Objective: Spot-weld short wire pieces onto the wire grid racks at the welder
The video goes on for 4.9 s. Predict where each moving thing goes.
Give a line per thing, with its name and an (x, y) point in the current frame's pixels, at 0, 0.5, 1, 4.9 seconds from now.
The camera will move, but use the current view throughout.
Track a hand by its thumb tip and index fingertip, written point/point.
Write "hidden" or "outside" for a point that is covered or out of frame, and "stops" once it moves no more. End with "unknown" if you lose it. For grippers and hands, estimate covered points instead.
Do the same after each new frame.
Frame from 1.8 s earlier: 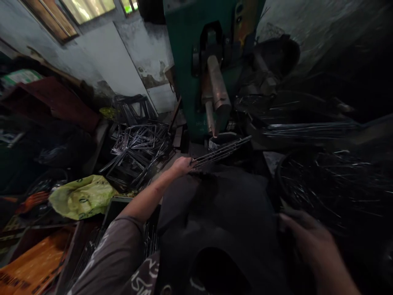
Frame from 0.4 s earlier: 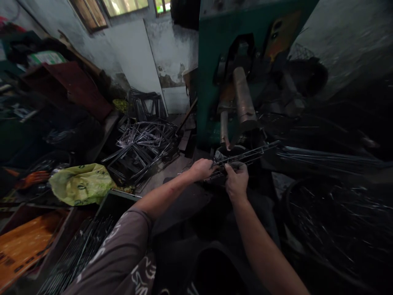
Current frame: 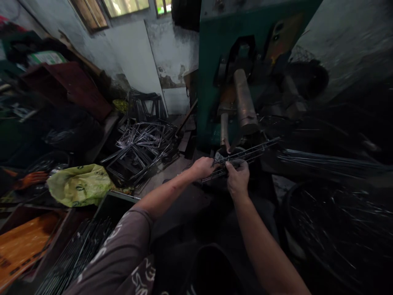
wire grid rack: (241, 157) (237, 154) (236, 156) (133, 276)
left hand: (219, 165)/(213, 168) (221, 161)/(214, 165) (222, 160)/(216, 165) outside

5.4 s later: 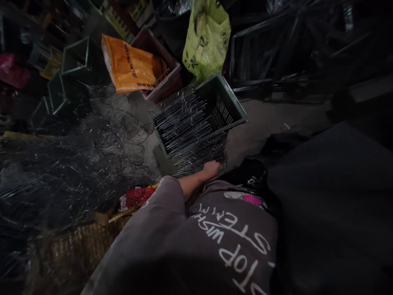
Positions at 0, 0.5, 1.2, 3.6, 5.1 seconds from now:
left hand: (217, 169)/(218, 168) (281, 137)/(271, 143) outside/(366, 195) (353, 209)/(338, 198) (379, 177)/(360, 169)

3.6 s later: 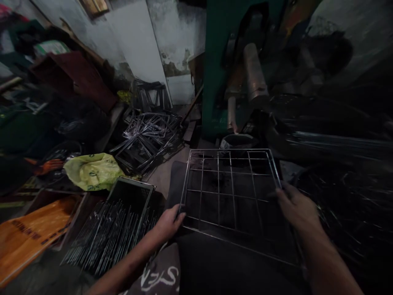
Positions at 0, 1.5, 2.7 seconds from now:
wire grid rack: (232, 195) (231, 194) (223, 194)
left hand: (185, 214)/(185, 210) (188, 186)/(186, 185) (194, 165)/(195, 163)
right hand: (278, 190)/(275, 184) (265, 165)/(265, 164) (340, 189)/(337, 189)

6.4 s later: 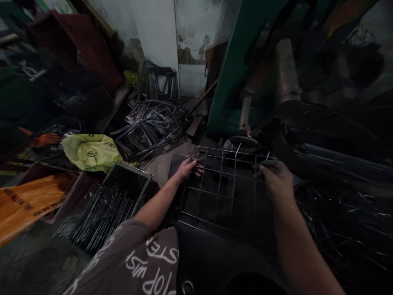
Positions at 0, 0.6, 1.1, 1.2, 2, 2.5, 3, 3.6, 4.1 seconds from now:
wire grid rack: (228, 193) (228, 192) (228, 192) (229, 192) (231, 187) (239, 180) (241, 178) (240, 179) (256, 189)
U-shaped short wire piece: (251, 161) (235, 166) (229, 161) (230, 161) (233, 159) (236, 152) (237, 148) (236, 148) (249, 151)
left hand: (197, 161)/(200, 161) (198, 161)/(200, 161) (197, 161)/(199, 161) (197, 161)/(199, 161) (196, 157)/(199, 158) (200, 152)/(203, 153) (201, 149)/(204, 150) (201, 148)/(204, 149) (216, 153)/(218, 155)
right hand: (256, 167)/(261, 164) (245, 168)/(249, 164) (240, 165)/(242, 161) (238, 165)/(241, 162) (244, 163)/(240, 163) (248, 157)/(243, 157) (248, 152)/(244, 153) (248, 151)/(243, 151) (242, 155)/(268, 160)

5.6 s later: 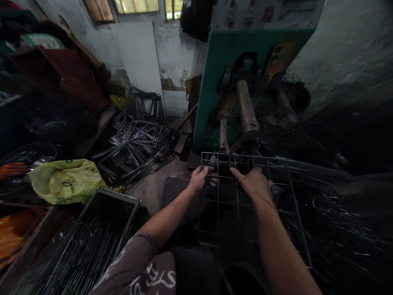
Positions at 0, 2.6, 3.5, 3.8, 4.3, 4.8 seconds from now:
wire grid rack: (249, 199) (240, 221) (235, 212) (237, 211) (239, 208) (242, 199)
U-shaped short wire piece: (236, 164) (248, 180) (237, 176) (239, 173) (238, 168) (240, 162)
small bent wire piece: hidden (332, 206) (233, 168) (234, 164) (233, 159) (236, 154)
left hand: (209, 167)/(211, 169) (204, 178)/(213, 187) (200, 179)/(208, 187) (200, 177)/(209, 185) (202, 173)/(211, 181) (204, 168)/(213, 175)
right hand: (232, 168)/(253, 171) (319, 201)/(319, 199) (240, 175)/(239, 174) (241, 170)/(239, 170) (239, 164)/(237, 165) (242, 160)/(238, 159)

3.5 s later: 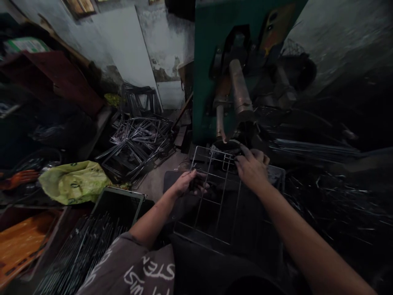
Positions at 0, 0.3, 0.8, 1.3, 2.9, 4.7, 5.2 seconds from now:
wire grid rack: (232, 198) (234, 198) (236, 194) (239, 185) (222, 180) (228, 191) (227, 188)
U-shaped short wire piece: (233, 163) (235, 161) (234, 155) (236, 149) (215, 148) (220, 155) (218, 154)
small bent wire piece: (230, 156) (230, 151) (230, 147) (232, 141) (214, 142) (220, 151) (219, 150)
left hand: (196, 170)/(205, 177) (196, 168)/(206, 175) (198, 164)/(207, 171) (200, 158)/(210, 164) (183, 163)/(193, 166) (187, 175)/(195, 181) (188, 174)/(196, 180)
right hand: (236, 162)/(236, 161) (237, 157)/(236, 157) (235, 151)/(234, 152) (238, 146)/(235, 146) (257, 156)/(255, 150) unknown

